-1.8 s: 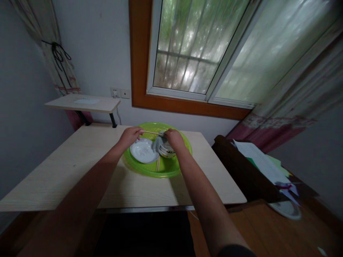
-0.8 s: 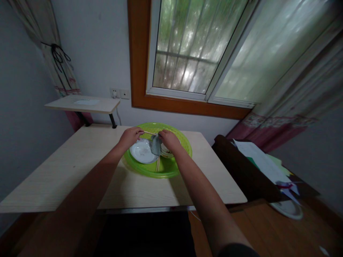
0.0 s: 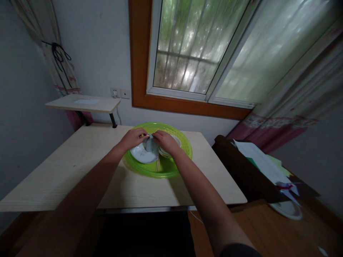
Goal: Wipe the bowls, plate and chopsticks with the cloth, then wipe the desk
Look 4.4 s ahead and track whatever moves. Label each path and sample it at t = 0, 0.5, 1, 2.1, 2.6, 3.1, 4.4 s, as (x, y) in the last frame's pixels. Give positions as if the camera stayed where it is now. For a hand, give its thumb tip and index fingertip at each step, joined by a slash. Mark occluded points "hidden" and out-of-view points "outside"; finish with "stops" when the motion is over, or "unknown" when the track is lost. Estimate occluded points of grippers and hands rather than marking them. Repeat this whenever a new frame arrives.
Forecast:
gray cloth: (150, 143) (147, 143) (156, 142) (155, 146) stops
left hand: (148, 137)/(147, 137) (146, 137)/(146, 138) (143, 131)/(142, 133) (148, 138)/(145, 139) (148, 137)/(146, 138) (148, 137)/(146, 138) (146, 135)/(145, 136)
right hand: (154, 139)/(152, 137) (151, 139)/(149, 136) (159, 135)/(157, 134) (158, 139)/(157, 137) stops

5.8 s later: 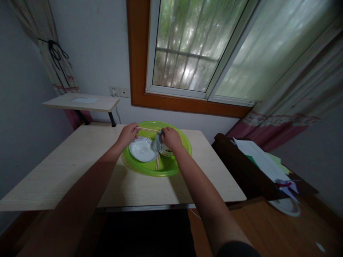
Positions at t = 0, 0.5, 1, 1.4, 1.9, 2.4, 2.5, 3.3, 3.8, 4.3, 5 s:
gray cloth: (158, 142) (158, 142) (154, 143) (155, 143) (155, 142) (149, 143) (150, 143) (149, 139) (146, 140) (145, 140) (143, 137)
left hand: (140, 128)/(140, 132) (140, 128)/(140, 131) (143, 131)/(143, 134) (144, 132)/(144, 135) (145, 132)/(145, 134) (148, 135)/(148, 134) (148, 135)/(149, 133) (145, 134)/(147, 131) (146, 134)/(146, 132) (146, 134)/(145, 133) (143, 131)/(143, 131)
right hand: (163, 134)/(163, 132) (162, 134)/(161, 132) (157, 135)/(155, 132) (156, 136)/(156, 135) (158, 135)/(158, 133) (152, 138)/(154, 136) (152, 138)/(153, 136) (157, 134)/(157, 134) (158, 132)/(157, 131) (159, 131)/(158, 131) (164, 127)/(163, 127)

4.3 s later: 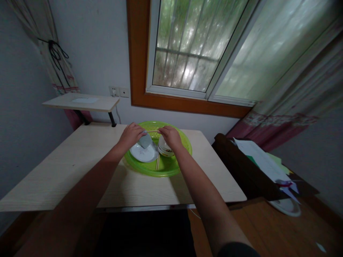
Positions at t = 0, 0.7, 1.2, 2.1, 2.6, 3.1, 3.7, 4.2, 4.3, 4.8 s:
gray cloth: (145, 140) (143, 137) (148, 142) (146, 140) (140, 136) stops
pair of wooden chopsticks: (153, 131) (154, 127) (153, 131) (154, 129) (161, 121) (158, 131) (150, 140) (151, 141) (153, 140) (153, 143)
left hand: (146, 134)/(145, 133) (143, 131)/(143, 131) (148, 135)/(148, 134) (146, 133)/(146, 133) (138, 128)/(137, 130) (134, 124)/(134, 125) stops
right hand: (159, 131)/(158, 131) (164, 128)/(163, 127) (158, 131)/(156, 131) (163, 128)/(160, 128) (171, 125)/(170, 126) (164, 131)/(163, 131) (153, 142)/(153, 143) (153, 142)/(155, 144) (154, 141)/(157, 143) (152, 140)/(155, 141)

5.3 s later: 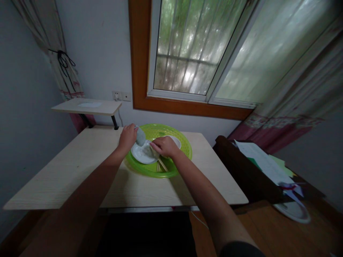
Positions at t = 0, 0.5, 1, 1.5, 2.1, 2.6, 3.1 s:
gray cloth: (140, 136) (141, 137) (141, 138) (141, 138) (140, 139) (141, 140) (145, 145)
left hand: (137, 128)/(137, 129) (139, 129)/(138, 130) (139, 130)/(139, 131) (140, 130)/(139, 131) (141, 131)/(140, 131) (142, 132)/(141, 132) (148, 141)/(146, 141)
right hand: (151, 144)/(154, 147) (152, 150)/(155, 150) (158, 164)/(159, 164) (158, 167)/(158, 168) (160, 165)/(160, 166) (161, 169)/(161, 171) (161, 168)/(161, 169)

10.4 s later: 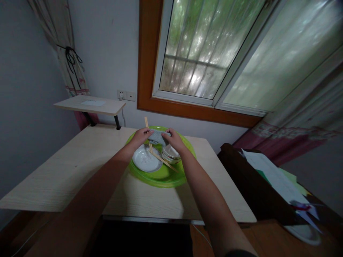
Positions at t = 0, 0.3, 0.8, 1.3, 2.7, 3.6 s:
gray cloth: (156, 136) (153, 138) (155, 137) (161, 143) (155, 143) (164, 137)
pair of wooden chopsticks: (148, 134) (147, 136) (147, 136) (148, 132) (152, 133) (156, 130)
left hand: (154, 132)/(153, 134) (153, 131)/(151, 135) (152, 129)/(151, 134) (149, 127)/(152, 127) (155, 134)/(152, 123) (150, 129)/(152, 128)
right hand: (163, 134)/(165, 134) (159, 136)/(161, 133) (159, 136)/(159, 137) (167, 135)/(167, 137) (160, 135)/(158, 136) (167, 134)/(165, 131)

